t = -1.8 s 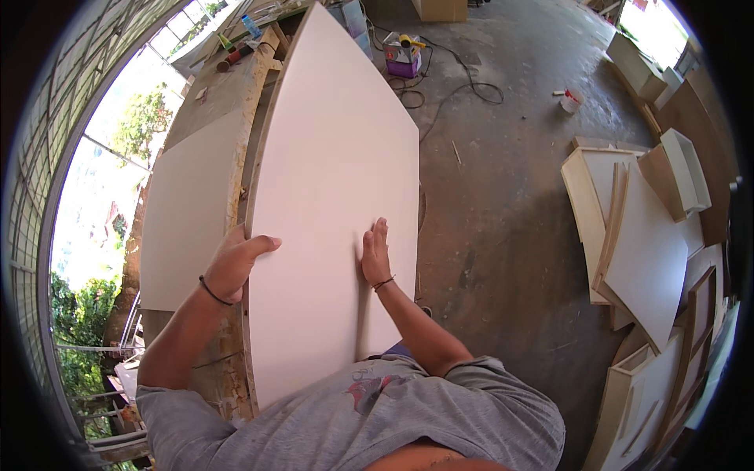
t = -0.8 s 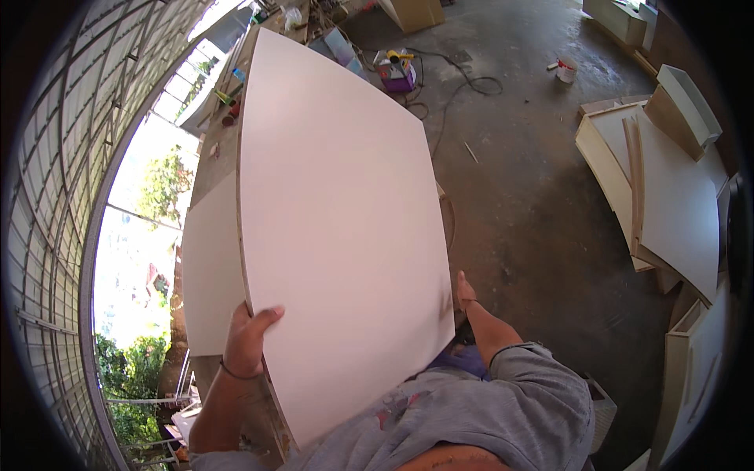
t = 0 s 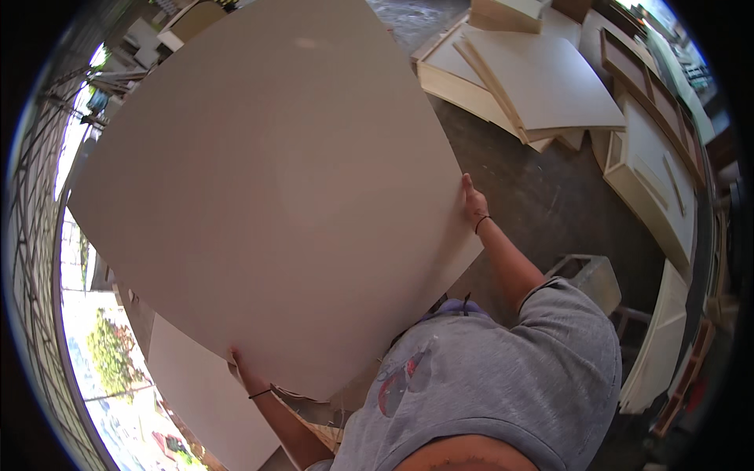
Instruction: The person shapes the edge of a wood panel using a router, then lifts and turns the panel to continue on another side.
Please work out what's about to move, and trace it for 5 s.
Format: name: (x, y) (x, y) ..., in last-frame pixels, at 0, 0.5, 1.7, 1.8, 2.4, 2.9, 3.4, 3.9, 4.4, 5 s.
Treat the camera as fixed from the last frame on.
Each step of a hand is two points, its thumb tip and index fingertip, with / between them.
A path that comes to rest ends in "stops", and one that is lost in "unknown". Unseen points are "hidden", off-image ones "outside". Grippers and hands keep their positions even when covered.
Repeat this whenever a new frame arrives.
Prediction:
large white wood panel: (277, 194) (399, 164) (546, 106) (546, 102) (551, 86) (549, 99) (552, 86) (543, 76) stops
left hand: (232, 348)/(236, 337) (264, 216)/(269, 216) (476, 53)/(465, 63) (480, 55)/(469, 66) (499, 62)/(489, 63) (501, 56)/(487, 53) (472, 76)/(469, 67) (409, 169)/(400, 191) (454, 196)/(457, 215) (453, 295)/(464, 291)
right hand: (466, 176)/(459, 197) (520, 213)/(520, 229) (575, 198)/(572, 224) (574, 195)/(571, 223) (560, 206)/(551, 226) (552, 159)/(550, 185) (534, 157)/(543, 178) (531, 175)/(527, 183) (514, 174)/(520, 184) (461, 200)/(463, 195)

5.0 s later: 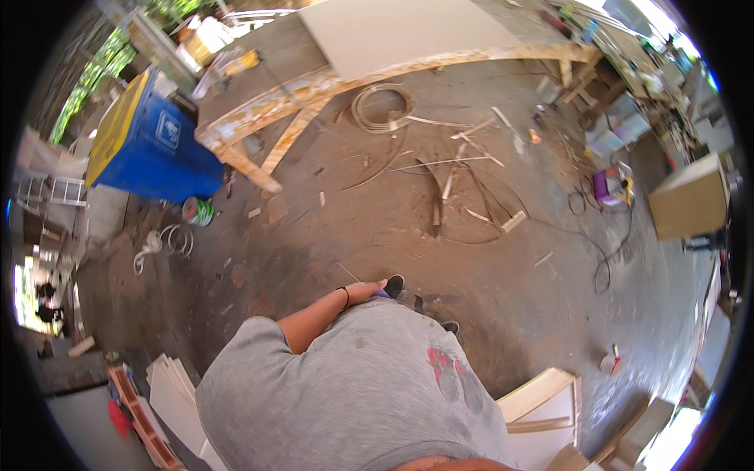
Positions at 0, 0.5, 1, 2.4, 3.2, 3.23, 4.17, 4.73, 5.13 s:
yellow and black corded trim router: (239, 64) (239, 64) (239, 64) (274, 46) (369, 112) (367, 120) (337, 119) (338, 132) (349, 134)
left hand: (386, 283)/(379, 293) (329, 197)/(324, 199) (266, 80)/(250, 78) (284, 66)/(277, 37) (353, 134)/(374, 99) (351, 141)/(371, 110) (314, 102)/(357, 107) (327, 110)/(361, 130) (335, 99)/(365, 118)
right hand: (453, 337)/(454, 342) (436, 267)/(440, 274) (461, 187)/(439, 196) (294, 100)/(302, 96) (352, 125)/(381, 117) (354, 128)/(384, 121) (349, 140)/(375, 128) (342, 148)/(373, 135) (350, 154)/(402, 147)

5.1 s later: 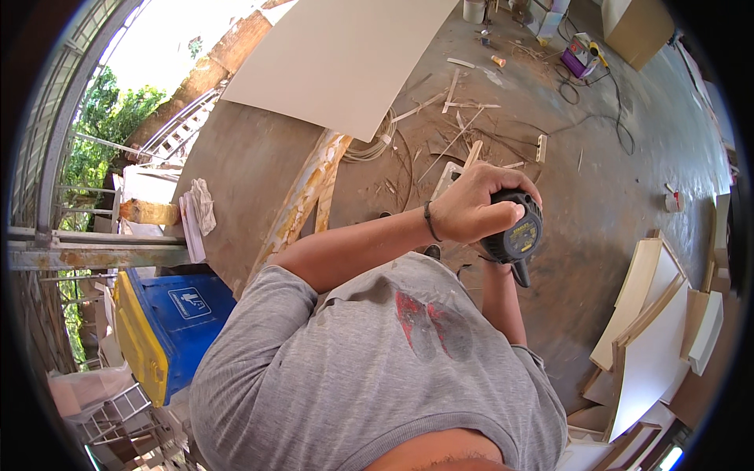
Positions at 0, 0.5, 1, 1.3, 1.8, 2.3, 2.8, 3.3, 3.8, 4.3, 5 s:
yellow and black corded trim router: (497, 220) (487, 187) (444, 140) (434, 113) (419, 98) (412, 86) (409, 100) (401, 125) (394, 151) (404, 179) (411, 159)
left hand: (519, 215)/(531, 206) (500, 219)/(504, 144) (443, 163)/(442, 92) (364, 147)/(355, 99) (346, 150)/(345, 119) (348, 149)/(347, 118) (349, 148)/(348, 117) (353, 146)/(348, 116) (354, 144)/(349, 114) (371, 134)/(367, 109) (361, 143)/(364, 120)
right hand: (466, 223)/(511, 185) (448, 209)/(489, 169) (419, 166)/(439, 135) (401, 134)/(410, 116) (393, 115)/(400, 104) (389, 104)/(396, 93) (382, 118)/(391, 106) (373, 142)/(381, 129) (367, 168)/(376, 153) (378, 186)/(391, 166) (385, 166)/(392, 154)

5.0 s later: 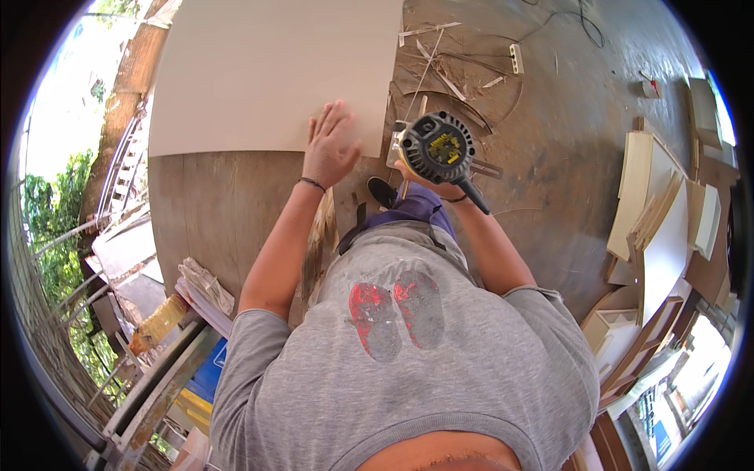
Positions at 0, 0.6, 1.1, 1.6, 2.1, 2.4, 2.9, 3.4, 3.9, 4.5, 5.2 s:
yellow and black corded trim router: (432, 148) (403, 136) (410, 80) (406, 53) (408, 10) outside outside outside outside outside outside
right hand: (404, 164)/(407, 148) (379, 157)/(383, 135) (381, 112)/(386, 93) (380, 82)/(385, 65) (385, 38)/(391, 21) (387, 12)/outside outside outside outside outside outside

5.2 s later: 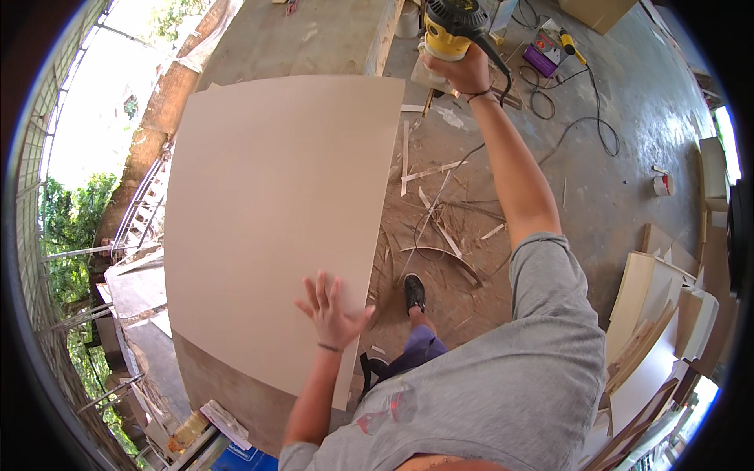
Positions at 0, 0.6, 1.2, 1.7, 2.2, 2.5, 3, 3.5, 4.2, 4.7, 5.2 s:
yellow and black corded trim router: (449, 29) (403, 166) (415, 79) (422, 24) (415, 60) (417, 71) (410, 128) (394, 201) (381, 272) (368, 345) (351, 395)
left hand: (370, 308)/(335, 278) (327, 248)/(299, 226) (332, 249)/(304, 225) unknown
right hand: (424, 58)/(436, 41) (381, 196)/(391, 151) (391, 116)/(401, 95) (403, 53)/(415, 36) (396, 93)/(407, 74) (396, 106)/(405, 88) (385, 163)/(395, 138) (368, 238)/(375, 214) (358, 302)/(366, 279) (349, 363)/(352, 347) (344, 407)/(349, 383)

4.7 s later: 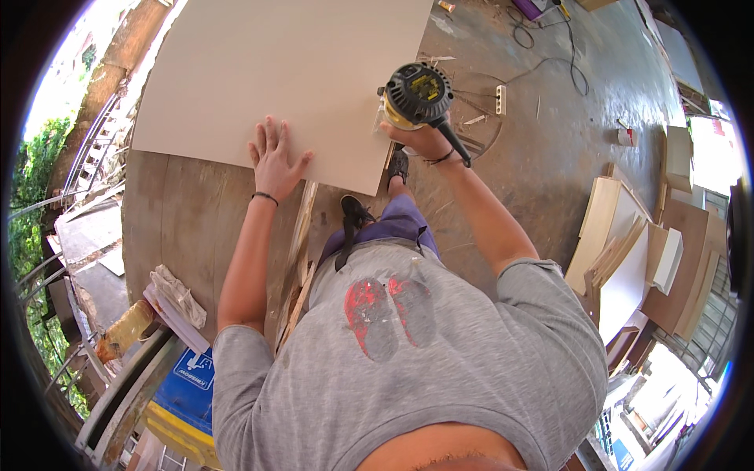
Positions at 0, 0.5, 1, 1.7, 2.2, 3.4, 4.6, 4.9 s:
large white wood panel: (283, 73) (283, 73) (283, 73) (274, 53) (275, 56) (269, 72) (283, 57) (274, 68)
yellow and black corded trim router: (413, 99) (378, 184) (491, 182) (545, 174) (566, 187) (563, 187) (504, 147) (454, 102)
left hand: (309, 153)/(282, 122) (315, 129)/(289, 112) (373, 171)/(360, 129) (200, 232)/(190, 203) (417, 104)/(413, 59) (203, 172)/(187, 204) (293, 130)/(243, 112) (298, 139)/(252, 109)
right hand: (383, 131)/(390, 108) (364, 210)/(379, 162) (453, 190)/(467, 173) (511, 169)/(532, 161) (540, 178)/(563, 174) (533, 182)/(558, 173) (461, 157)/(482, 135) (418, 128)/(427, 105)

